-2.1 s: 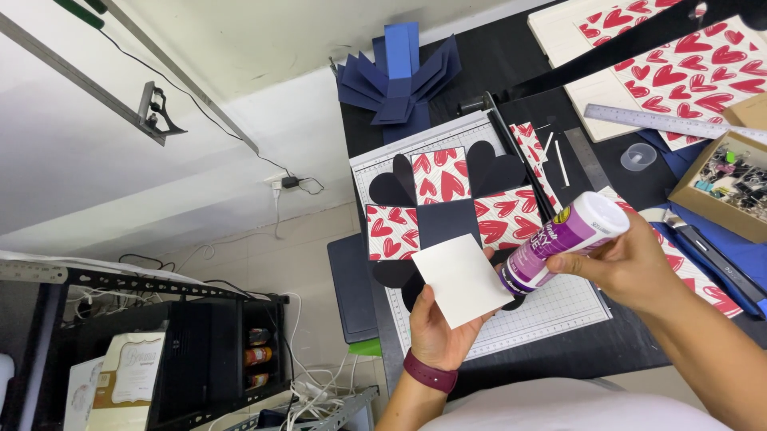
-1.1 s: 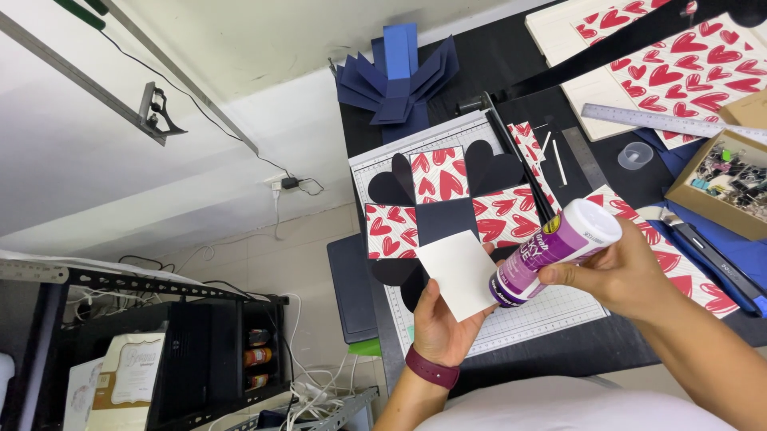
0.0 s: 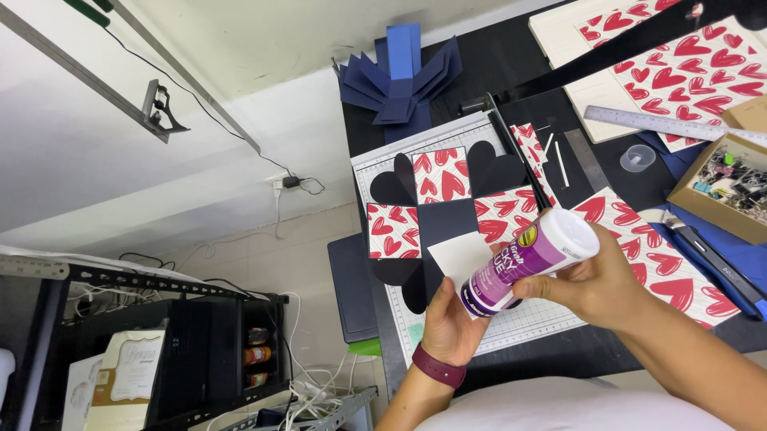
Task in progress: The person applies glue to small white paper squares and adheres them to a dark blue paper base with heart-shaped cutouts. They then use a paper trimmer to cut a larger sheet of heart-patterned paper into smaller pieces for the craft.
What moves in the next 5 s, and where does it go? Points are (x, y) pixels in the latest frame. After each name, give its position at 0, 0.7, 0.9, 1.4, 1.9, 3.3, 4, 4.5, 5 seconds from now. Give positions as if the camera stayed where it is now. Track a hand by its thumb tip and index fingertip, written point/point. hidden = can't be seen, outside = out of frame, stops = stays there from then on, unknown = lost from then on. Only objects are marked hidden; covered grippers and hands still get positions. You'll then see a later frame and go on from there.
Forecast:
purple and white glue bottle: (529, 262) (518, 230) (513, 220) (506, 209) (522, 203) (514, 211) (515, 244) (528, 263) (533, 236)
heart-patterned paper square with white back: (465, 271) (485, 284) (485, 285) (483, 284) (482, 283) (485, 286) (478, 284) (467, 272) (476, 281)
left hand: (448, 276)/(474, 242) (459, 284)/(492, 247) (462, 287)/(491, 247) (460, 288)/(491, 248) (458, 288)/(491, 246) (463, 291)/(492, 249) (455, 282)/(487, 243) (449, 277)/(477, 243) (449, 282)/(480, 245)
right hand: (517, 294)/(515, 246) (507, 255)/(512, 222) (498, 244)/(504, 209) (492, 234)/(499, 203) (507, 224)/(516, 195) (498, 232)/(506, 199) (502, 271)/(504, 236) (517, 291)/(513, 252) (520, 260)/(527, 230)

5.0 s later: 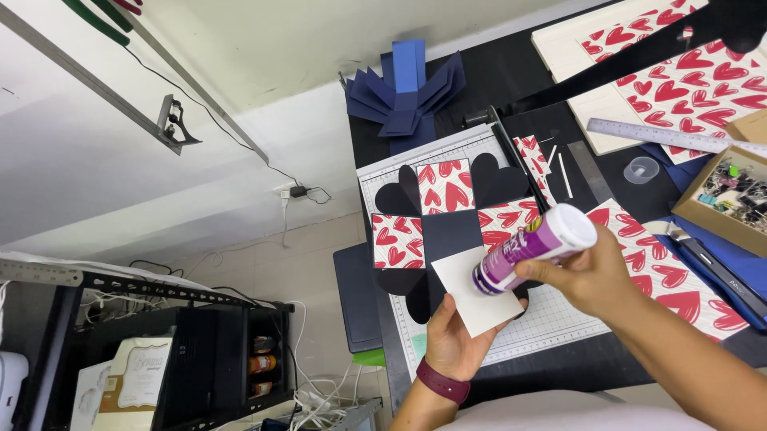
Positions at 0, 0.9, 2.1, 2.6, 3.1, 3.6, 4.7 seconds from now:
purple and white glue bottle: (533, 248) (531, 239) (545, 245) (519, 249) (543, 235) (522, 240) (683, 143)
heart-patterned paper square with white back: (477, 292) (479, 294) (464, 284) (469, 290) (471, 289) (475, 291) (429, 278)
left hand: (450, 292)/(481, 256) (451, 294)/(483, 263) (436, 287)/(466, 249) (442, 292)/(469, 254) (441, 294)/(474, 255) (448, 294)/(479, 258) (404, 284)/(421, 248)
right hand: (521, 271)/(527, 241) (519, 262)/(527, 230) (536, 267)/(543, 234) (506, 272)/(512, 241) (530, 254)/(537, 224) (510, 259)/(513, 231) (672, 134)/(712, 124)

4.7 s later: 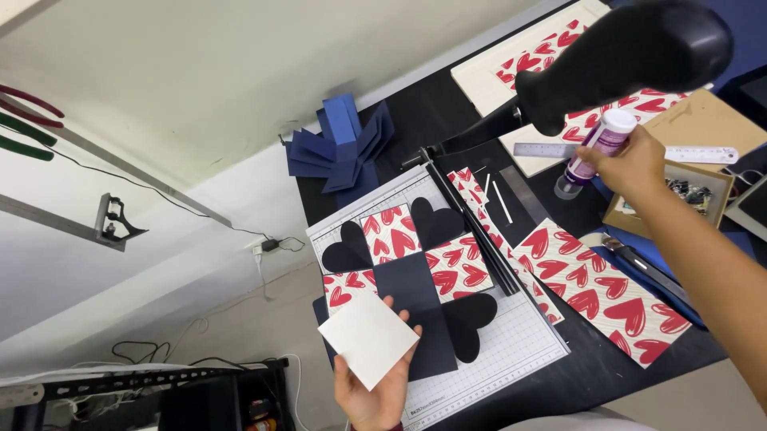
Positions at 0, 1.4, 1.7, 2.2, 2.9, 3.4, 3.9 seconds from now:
purple and white glue bottle: (597, 152) (582, 169) stops
heart-patterned paper square with white back: (368, 339) (437, 295) (422, 316) (437, 327) (432, 332) stops
dark blue paper base with heart corners: (405, 284) (385, 295) (389, 275) (388, 282) stops
left hand: (339, 354)/(361, 306) (392, 346)/(373, 309) (396, 358)/(392, 340) (401, 360)/(395, 341) (414, 360)/(396, 334) stops
right hand: (580, 149)/(615, 134) (467, 293)/(467, 301) (451, 310)/(450, 312) (462, 314)/(460, 317) (464, 319)/(462, 319) (462, 324)/(462, 323) (458, 325)/(460, 326)

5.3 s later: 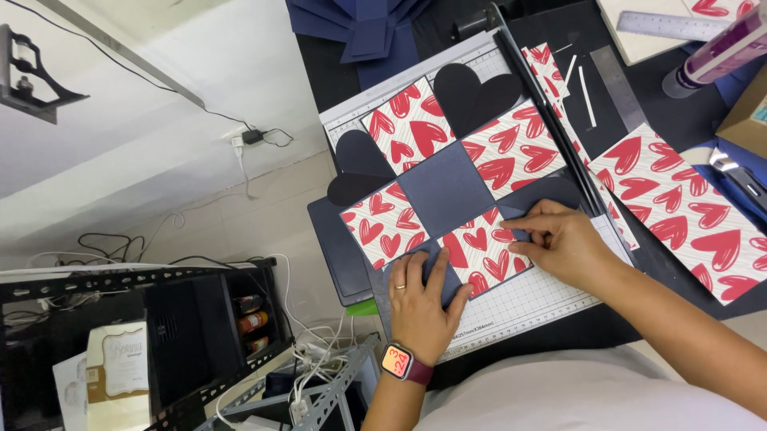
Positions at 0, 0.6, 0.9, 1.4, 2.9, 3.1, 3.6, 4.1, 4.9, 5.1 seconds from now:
left hand: (470, 286)/(445, 253) (473, 283)/(446, 251) (472, 283)/(447, 250) (473, 284)/(446, 248) (472, 285)/(442, 245) (485, 301)/(442, 243) stops
right hand: (511, 249)/(502, 225) (513, 246)/(502, 221) (518, 259)/(500, 217) (519, 255)/(504, 216) (537, 255)/(499, 204) (539, 267)/(503, 204) (534, 262)/(503, 207) (531, 260)/(503, 206) (523, 253)/(503, 202) (520, 250)/(503, 209)

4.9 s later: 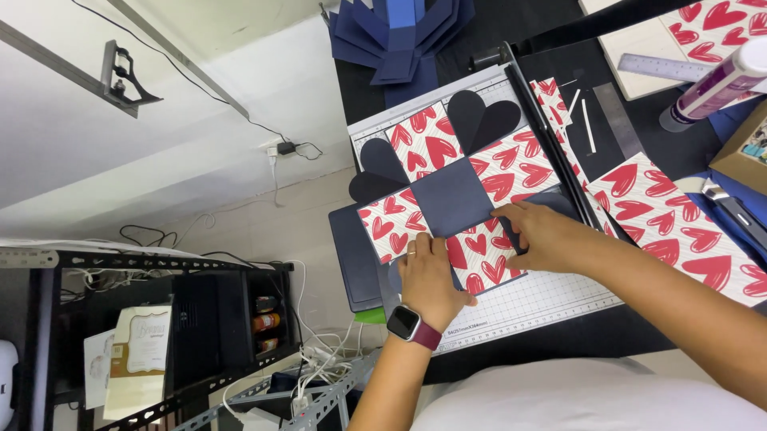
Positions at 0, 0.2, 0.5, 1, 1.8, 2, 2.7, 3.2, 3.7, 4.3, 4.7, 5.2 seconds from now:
left hand: (468, 304)/(442, 246) (470, 303)/(442, 247) (452, 252)/(446, 250) (451, 252)/(445, 252) (451, 275)/(442, 257) (460, 280)/(444, 254) (465, 290)/(440, 245) (468, 298)/(441, 242) stops
right hand: (513, 264)/(498, 218) (510, 261)/(498, 224) (510, 233)/(498, 224) (515, 244)/(515, 246) (511, 239)/(514, 246) (510, 240)/(512, 246) (514, 241)/(516, 247) (514, 241)/(515, 247) (513, 243)/(517, 248) stops

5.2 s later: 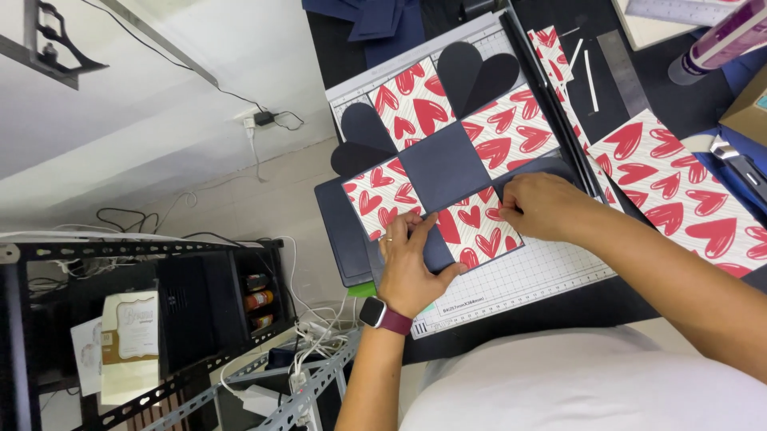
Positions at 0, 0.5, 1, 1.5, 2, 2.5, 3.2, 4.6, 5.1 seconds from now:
heart-patterned paper square with white back: (478, 230) (481, 229) (474, 230) (474, 230) (474, 230) (474, 230) (452, 245) hidden hidden
dark blue paper base with heart corners: (443, 168) (443, 168) (443, 168) (443, 168) (443, 168) (443, 168) (417, 184) hidden hidden
left hand: (466, 273)/(435, 218) (467, 271)/(436, 217) (463, 258)/(459, 215) (470, 270)/(433, 210) (469, 255)/(442, 214) (465, 257)/(432, 213) (503, 275)/(466, 215) unknown
right hand: (507, 216)/(515, 219) (504, 217)/(513, 221) (460, 263)/(454, 216) (444, 266)/(457, 200) (478, 286)/(497, 222) (458, 344)/(451, 278) (606, 212)/(626, 168) outside outside

